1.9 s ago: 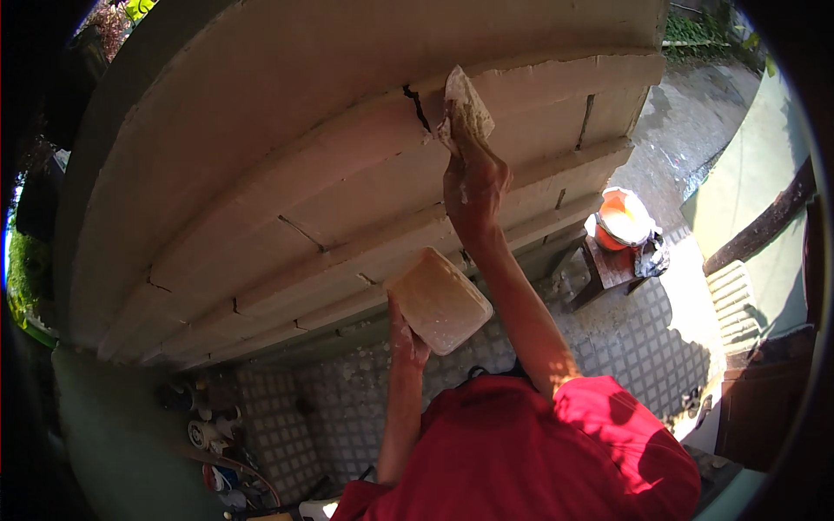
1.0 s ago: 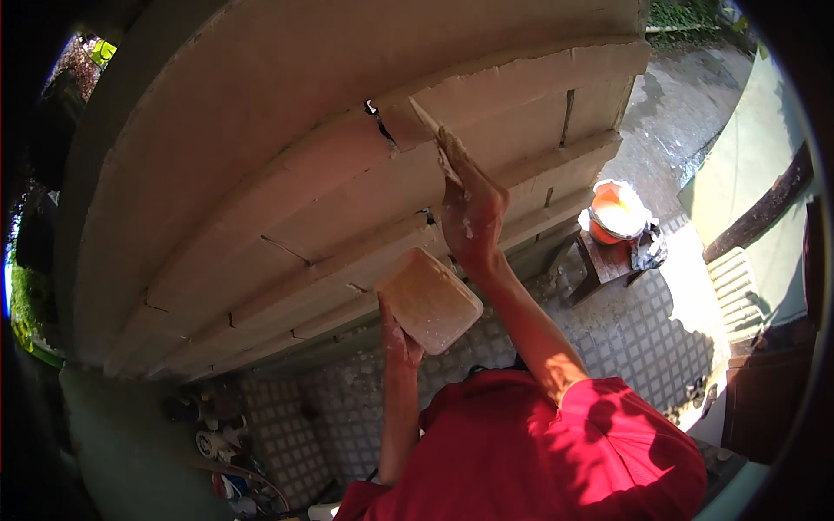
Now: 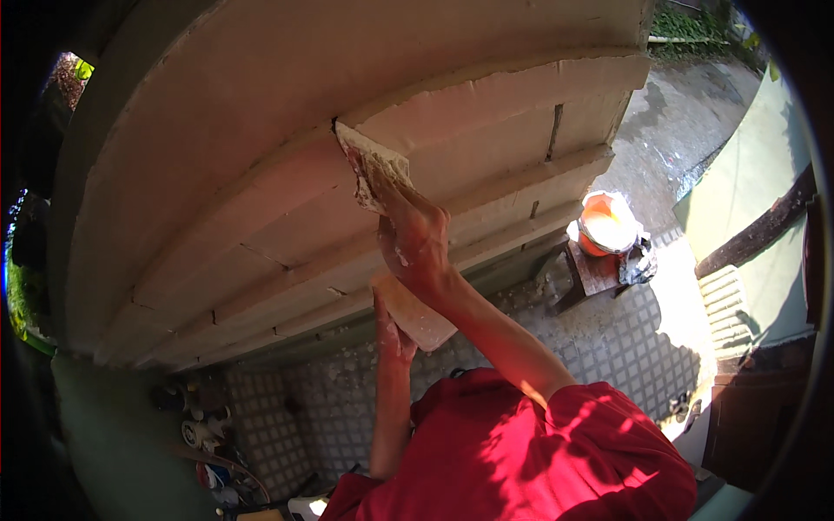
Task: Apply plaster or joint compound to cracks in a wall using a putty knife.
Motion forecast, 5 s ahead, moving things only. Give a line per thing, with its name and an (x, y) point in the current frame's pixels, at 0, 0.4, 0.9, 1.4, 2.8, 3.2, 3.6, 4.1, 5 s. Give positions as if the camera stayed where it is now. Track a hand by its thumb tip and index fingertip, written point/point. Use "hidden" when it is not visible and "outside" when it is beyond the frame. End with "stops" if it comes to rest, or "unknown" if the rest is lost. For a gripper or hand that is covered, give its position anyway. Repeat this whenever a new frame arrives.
plaster-covered red putty knife: (374, 167) (402, 139) (429, 126) (345, 191) (366, 350) (403, 324) (391, 295) (381, 286) (312, 193)
translucent rectangular plastic tub: (416, 310) (414, 316) (394, 325) (349, 342) (378, 354) (386, 334) (378, 307) (369, 295) (355, 281)
left hand: (371, 291)/(396, 274) (368, 315)/(386, 295) (344, 324)/(367, 306) (298, 334)/(329, 319) (326, 333)/(366, 322) (332, 315)/(370, 306) (322, 292)/(359, 278) (312, 280)/(354, 264) (305, 266)/(338, 249)
right hand: (394, 209)/(380, 161) (407, 192)/(397, 146) (429, 174)/(425, 136) (350, 233)/(351, 207) (371, 348)/(374, 312) (410, 325)/(413, 287) (405, 303)/(405, 261) (385, 292)/(386, 263) (312, 223)/(310, 195)

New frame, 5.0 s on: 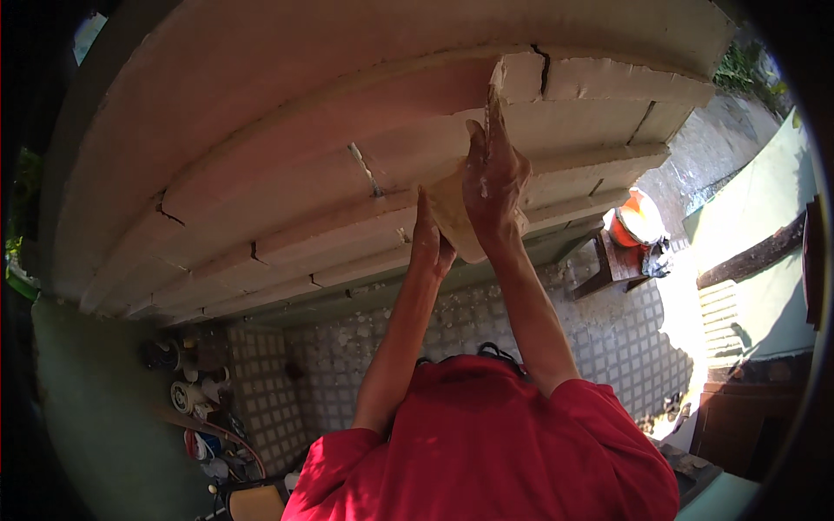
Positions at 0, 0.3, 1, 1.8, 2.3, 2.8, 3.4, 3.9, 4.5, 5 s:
plaster-covered red putty knife: (495, 99) (453, 107) (478, 99) (447, 104) (487, 95) (515, 88) (514, 87) (527, 88) (493, 104) (504, 107)
translucent rectangular plastic tub: (467, 212) (461, 213) (434, 231) (429, 252) (426, 261) (422, 269) (414, 270) stops
left hand: (419, 187)/(445, 179) (408, 183)/(434, 176) (389, 211)/(414, 203) (382, 232)/(407, 221) unknown
right hand: (481, 130)/(493, 100) (443, 156)/(449, 102) (470, 137)/(477, 101) (446, 144)/(446, 99) (472, 133)/(481, 90) (499, 134)/(512, 92) (502, 126)/(510, 91) (511, 137)/(524, 95) (492, 127)/(483, 98) (497, 136)/(489, 111)

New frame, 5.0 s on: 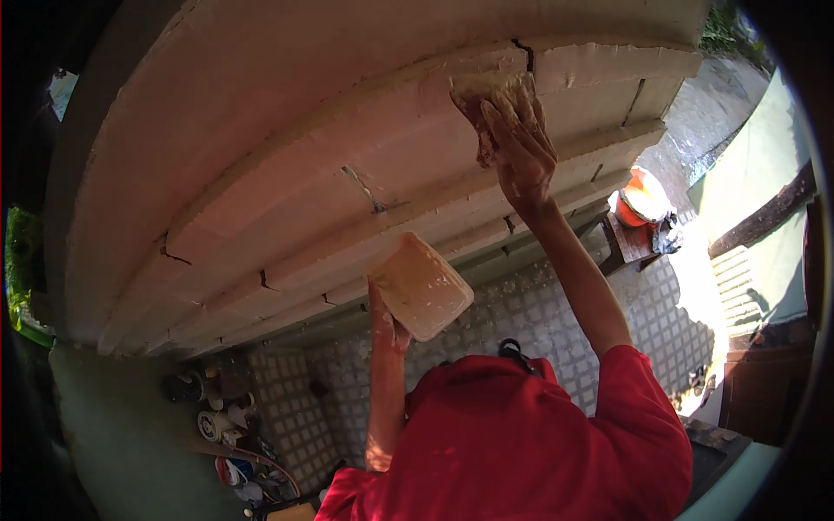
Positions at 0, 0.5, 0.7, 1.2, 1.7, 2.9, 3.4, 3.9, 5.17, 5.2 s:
plaster-covered red putty knife: (493, 108) (520, 98) (496, 93) (513, 86) (515, 88) (529, 95) (506, 87) (380, 171) (390, 330) (390, 330)
translucent rectangular plastic tub: (421, 287) (413, 287) (416, 287) (412, 289) (411, 289) (402, 296) (403, 295) (408, 292) (404, 340) (403, 340)
left hand: (369, 277)/(392, 262) (362, 280)/(383, 266) (363, 279)/(383, 267) (362, 279)/(383, 266) (360, 278)/(383, 265) (352, 287)/(374, 274) (353, 286)/(376, 273) (355, 281)/(384, 268) (354, 317)/(383, 307) (354, 317)/(383, 308)
right hand: (489, 139)/(479, 115) (516, 139)/(517, 104) (495, 138)/(493, 95) (510, 122)/(512, 87) (503, 136)/(505, 94) (521, 127)/(522, 91) (497, 133)/(497, 92) (410, 204)/(395, 170) (387, 320)/(395, 297) (387, 321)/(395, 299)

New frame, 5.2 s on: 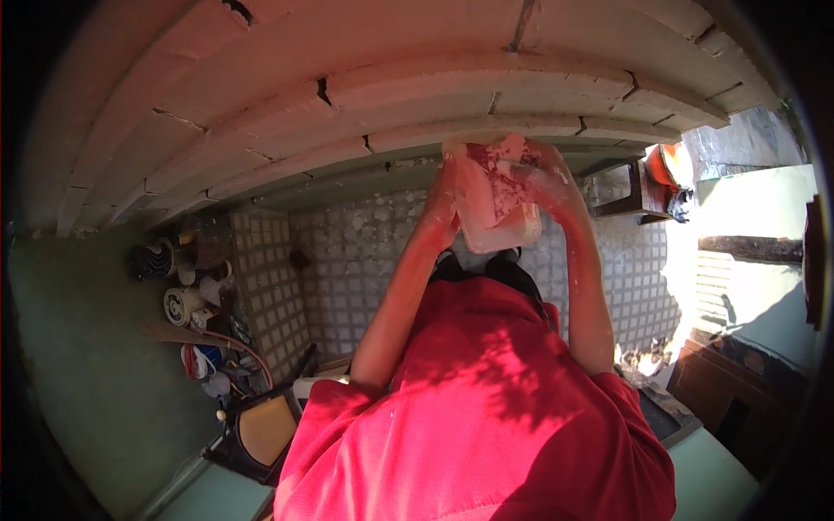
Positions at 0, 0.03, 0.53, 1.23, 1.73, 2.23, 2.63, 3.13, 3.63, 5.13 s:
plaster-covered red putty knife: (495, 177) (497, 177) (561, 148) (635, 100) (662, 35) (647, 7) (638, 13) outside (582, 3) (624, 171)
translucent rectangular plastic tub: (493, 195) (492, 195) (519, 162) (572, 115) (581, 90) (568, 94) (554, 92) (548, 109) (542, 112) (530, 144)
left hand: (447, 154)/(465, 155) (446, 154)/(464, 156) (473, 118)/(495, 125) (533, 73)/(548, 82) (539, 44)/(552, 52) (531, 48)/(543, 55) (521, 49)/(536, 56) (512, 61)/(518, 63) (500, 65)/(515, 77) (501, 87)/(518, 103)
right hand: (503, 162)/(506, 142) (507, 163)/(507, 144) (582, 146)/(572, 128) (651, 109)/(644, 97) (673, 59)/(671, 42) (633, 16)/(632, 8) (637, 34)/(645, 11) (573, 20)/outside (606, 49)/(606, 16) (643, 193)/(632, 184)

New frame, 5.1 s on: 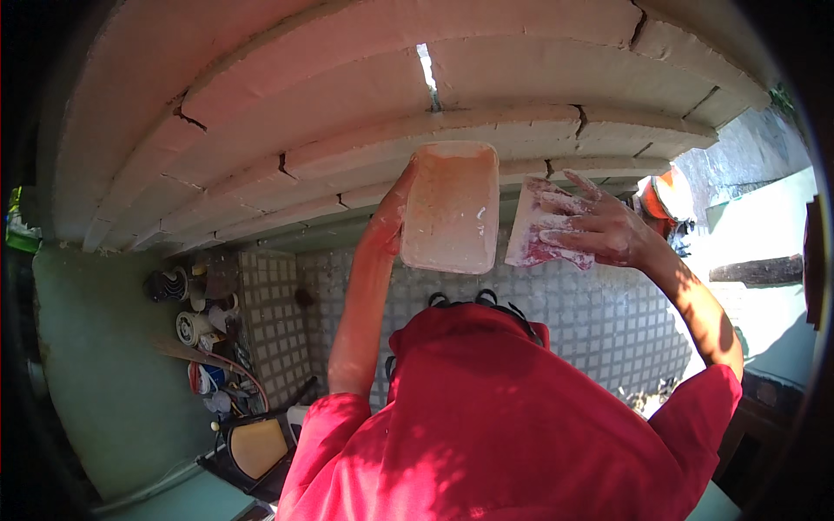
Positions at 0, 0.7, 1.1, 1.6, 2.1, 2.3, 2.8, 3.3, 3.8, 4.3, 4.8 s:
plaster-covered red putty knife: (546, 225) (522, 17) (626, 41) (532, 34) (412, 46) (447, 134) (479, 203) (489, 225) (479, 180) (454, 178) (448, 208)
translucent rectangular plastic tub: (451, 207) (442, 225) (431, 241) (419, 235) (405, 230) (409, 218) (424, 220) (432, 212) (442, 209) (450, 217) (456, 218)
left hand: (411, 158)/(444, 166) (396, 187)/(426, 186) (381, 211)/(407, 208) unknown
right hand: (574, 247)/(552, 240) (499, 54)/(509, 23) (596, 56)/(605, 30) (534, 64)/(547, 30) (444, 87)/(436, 36) (470, 122)/(452, 98) (475, 186)/(465, 175) (494, 217)/(487, 209) (478, 174)/(473, 144) (458, 172)/(456, 148) (452, 202)/(457, 176)

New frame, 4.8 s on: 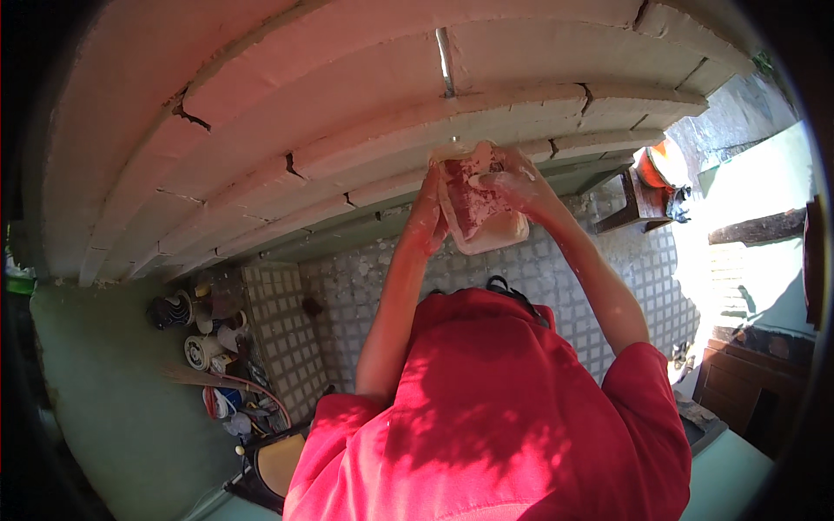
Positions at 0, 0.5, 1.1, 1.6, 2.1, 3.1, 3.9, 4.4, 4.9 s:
plaster-covered red putty knife: (472, 190) (489, 183) (507, 157) (526, 105) (522, 15) (365, 53) (429, 17) (395, 8) (408, 2)
translucent rectangular plastic tub: (480, 199) (480, 200) (480, 187) (481, 173) (469, 152) (430, 196) (419, 192) (400, 217) (375, 238)
left hand: (430, 161)/(458, 162) (429, 161)/(458, 167) (425, 149)/(459, 153) (422, 136)/(454, 138) (413, 129)/(442, 125) (374, 170)/(395, 157) (363, 178)/(387, 166) (348, 205)/(373, 191) (325, 224)/(352, 210)
right hand: (477, 183)/(476, 157) (500, 173)/(498, 154) (518, 170)/(514, 152) (539, 122)/(542, 107) (528, 30)/(528, 7) (374, 99)/(362, 78) (416, 54)/(412, 37) (370, 49)/(365, 35) (400, 46)/(392, 7)

